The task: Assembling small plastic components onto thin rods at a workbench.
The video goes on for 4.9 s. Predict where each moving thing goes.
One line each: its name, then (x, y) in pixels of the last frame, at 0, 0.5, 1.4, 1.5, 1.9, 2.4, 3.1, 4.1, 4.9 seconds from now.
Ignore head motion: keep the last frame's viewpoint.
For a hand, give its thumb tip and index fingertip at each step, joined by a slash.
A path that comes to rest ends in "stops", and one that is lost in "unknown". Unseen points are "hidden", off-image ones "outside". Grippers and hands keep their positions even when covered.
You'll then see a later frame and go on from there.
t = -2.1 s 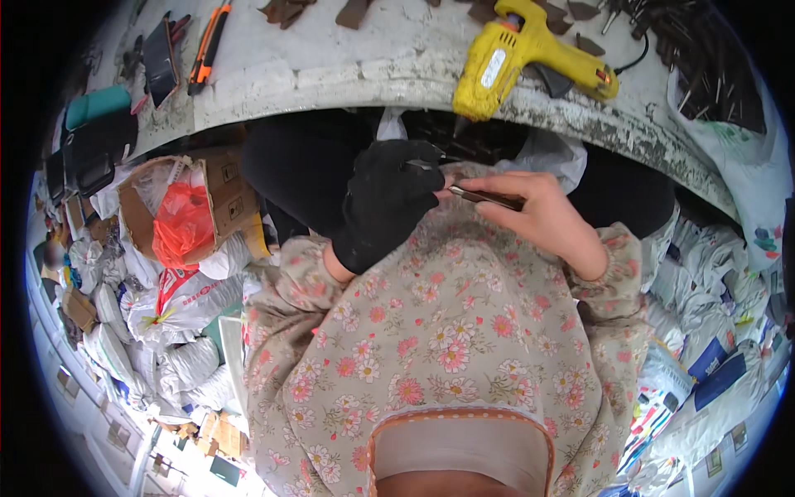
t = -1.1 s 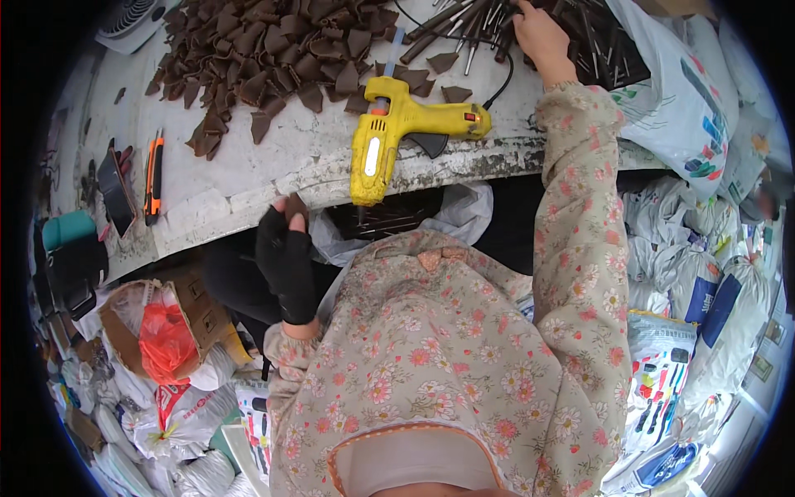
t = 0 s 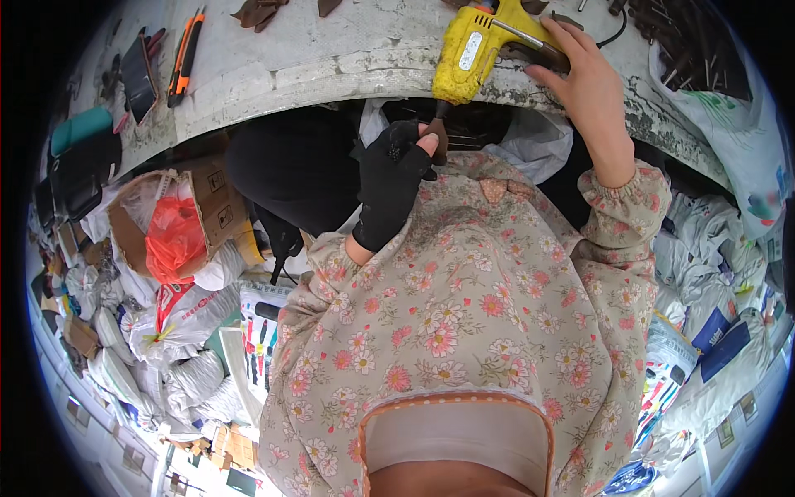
brown rod with metal shaft: (542, 46) (473, 162) (463, 192) (472, 190) (460, 146) hidden hidden hidden hidden
small brown plastic tip: (437, 137) (403, 143) (410, 174) (419, 174) hidden hidden hidden hidden hidden
brown rod with metal shaft: hidden hidden hidden hidden hidden hidden hidden (701, 44) (554, 49)
small brown plastic tip: hidden hidden hidden hidden hidden hidden (313, 32) (372, 118) (428, 140)
left hand: (430, 139)/(428, 127) (378, 116)/(401, 128) (401, 138)/(407, 163) (418, 160)/(417, 171) (431, 184)/(426, 168) (345, 17)/outside (302, 29)/(302, 31) (370, 123)/(376, 113) (421, 141)/(417, 131)
right hand: (532, 66)/(546, 17) (507, 183)/(486, 142) (485, 209)/(461, 185) (489, 208)/(468, 182) (461, 155)/(453, 138) (479, 169)/(470, 153) unknown

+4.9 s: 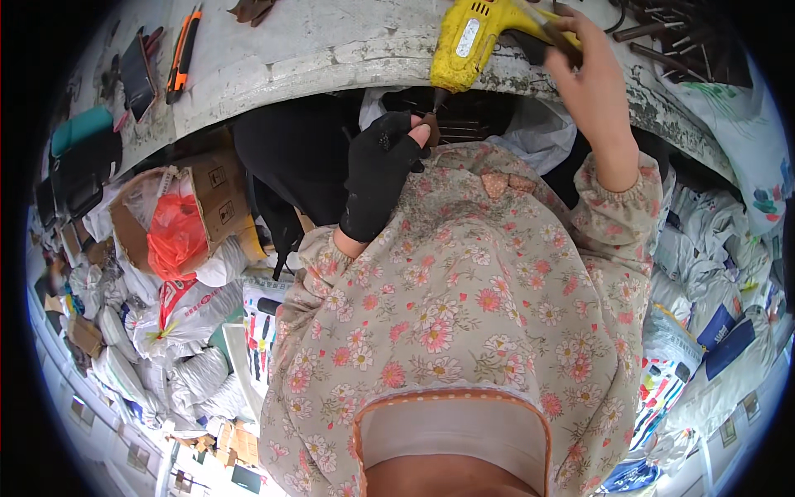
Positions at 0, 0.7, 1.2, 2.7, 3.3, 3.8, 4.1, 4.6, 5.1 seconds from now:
brown rod with metal shaft: (558, 37) (540, 50) (495, 178) hidden hidden hidden hidden hidden hidden
small brown plastic tip: (430, 129) (425, 132) (414, 146) hidden hidden hidden hidden hidden hidden
brown rod with metal shaft: (643, 31) (643, 31) (643, 31) (643, 31) (586, 35) (542, 36) (532, 48) (485, 171) (461, 164)
small brown plastic tip: hidden hidden hidden outside (426, 131) (437, 125) (424, 132) (408, 142) (414, 147)
left hand: (423, 130)/(419, 121) (413, 123)/(420, 122) (396, 113)/(409, 135) outside (417, 136)/(416, 122) (434, 128)/(432, 117) (407, 118)/(417, 122) (388, 104)/(404, 128) (402, 107)/(413, 129)
right hand: (558, 46)/(565, 12) (533, 77)/(543, 31) (519, 196)/(499, 170) (636, 56)/(635, 44) (567, 47)/(581, 3) (543, 58)/(555, 7) (543, 74)/(536, 29) (509, 195)/(482, 156) (490, 188)/(457, 154)

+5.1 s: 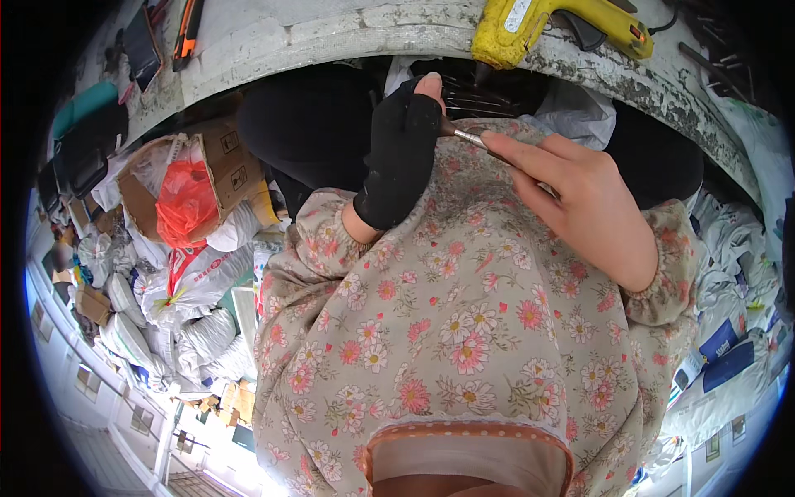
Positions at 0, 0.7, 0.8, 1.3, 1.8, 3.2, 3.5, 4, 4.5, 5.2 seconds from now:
brown rod with metal shaft: (497, 152) (479, 91) hidden hidden hidden hidden hidden hidden hidden hidden
brown rod with metal shaft: (711, 70) (711, 70) (711, 70) (700, 59) (618, 28) (514, 170) (495, 166) (496, 154) (475, 112) hidden
small brown plastic tip: hidden hidden hidden (380, 37) (464, 111) (440, 131) (443, 137) hidden hidden hidden
left hand: (434, 82)/(444, 107) outside outside (389, 47)/(382, 31) (457, 111)/(456, 96) (421, 86)/(445, 115) (434, 95)/(445, 111) (441, 145)/(447, 130) outside (367, 49)/(363, 42)
right hand: (524, 180)/(493, 142) (482, 106)/(466, 91) (484, 106)/(468, 92) (700, 84)/(712, 63) (615, 37)/(618, 2) (538, 195)/(516, 158) (523, 192)/(495, 158) (495, 164)/(482, 137) (479, 122)/(470, 107) (706, 43)/(708, 29)

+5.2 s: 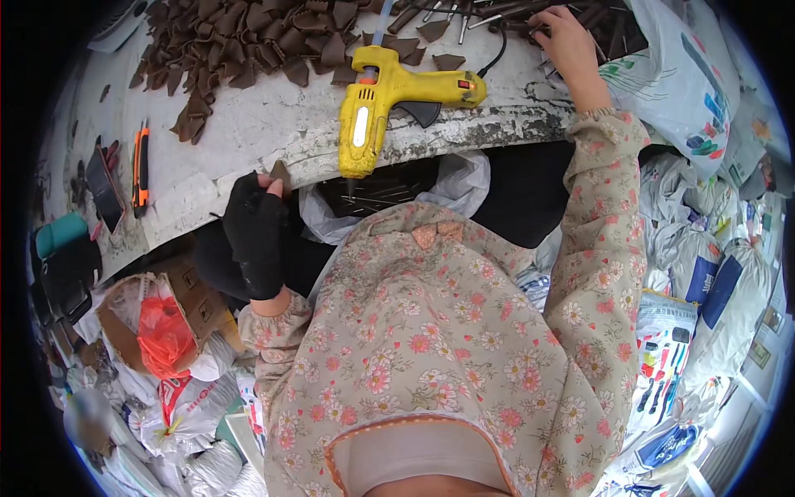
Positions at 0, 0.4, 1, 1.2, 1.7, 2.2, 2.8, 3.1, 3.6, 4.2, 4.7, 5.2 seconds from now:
brown rod with metal shaft: (537, 27) (552, 84) (425, 94) (432, 90) (404, 191) (399, 242) (405, 237) (396, 242) (397, 251) (383, 202) hidden hidden
small brown plastic tip: (280, 175) (345, 210) (358, 202) (359, 201) (327, 217) (332, 238) (352, 242) (343, 250) (348, 264) hidden hidden hidden
brown rod with metal shaft: hidden hidden hidden hidden hidden hidden hidden hidden hidden hidden (561, 37) (541, 80)
small brown plastic tip: hidden hidden hidden hidden hidden hidden hidden hidden hidden hidden (309, 74) (308, 189)
left hand: (274, 184)/(270, 178) (337, 215)/(334, 204) (350, 207)/(349, 196) (349, 205)/(350, 196) (302, 198)/(317, 208) (311, 210)/(331, 224) (365, 240)/(368, 226) (340, 217)/(366, 229) (368, 258)/(361, 257) (290, 87)/(298, 67) (305, 93)/(307, 65) (288, 196)/(284, 185)
right hand: (542, 39)/(540, 24) (576, 74)/(569, 57) (431, 109)/(432, 63) (437, 112)/(435, 60) (427, 207)/(401, 176) (436, 253)/(401, 236) (422, 248)/(402, 229) (416, 253)/(395, 237) (408, 260)/(390, 247) (386, 207)/(375, 194) (566, 39)/(559, 24) (557, 70)/(557, 55)

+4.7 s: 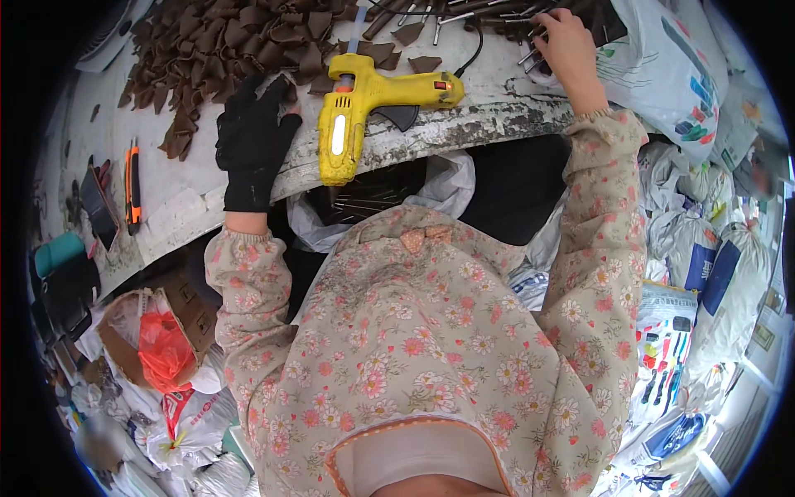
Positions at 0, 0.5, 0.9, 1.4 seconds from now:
brown rod with metal shaft: (537, 30) (516, 75) (412, 97) (401, 95)
small brown plastic tip: (286, 89) (292, 203) (339, 221) (341, 212)
left hand: (283, 108)/(283, 81) (273, 211)/(268, 201) (330, 223)/(341, 215) (331, 215)/(340, 210)
right hand: (541, 31)/(533, 17) (531, 63)/(530, 48) (411, 106)/(413, 57) (413, 120)/(404, 67)

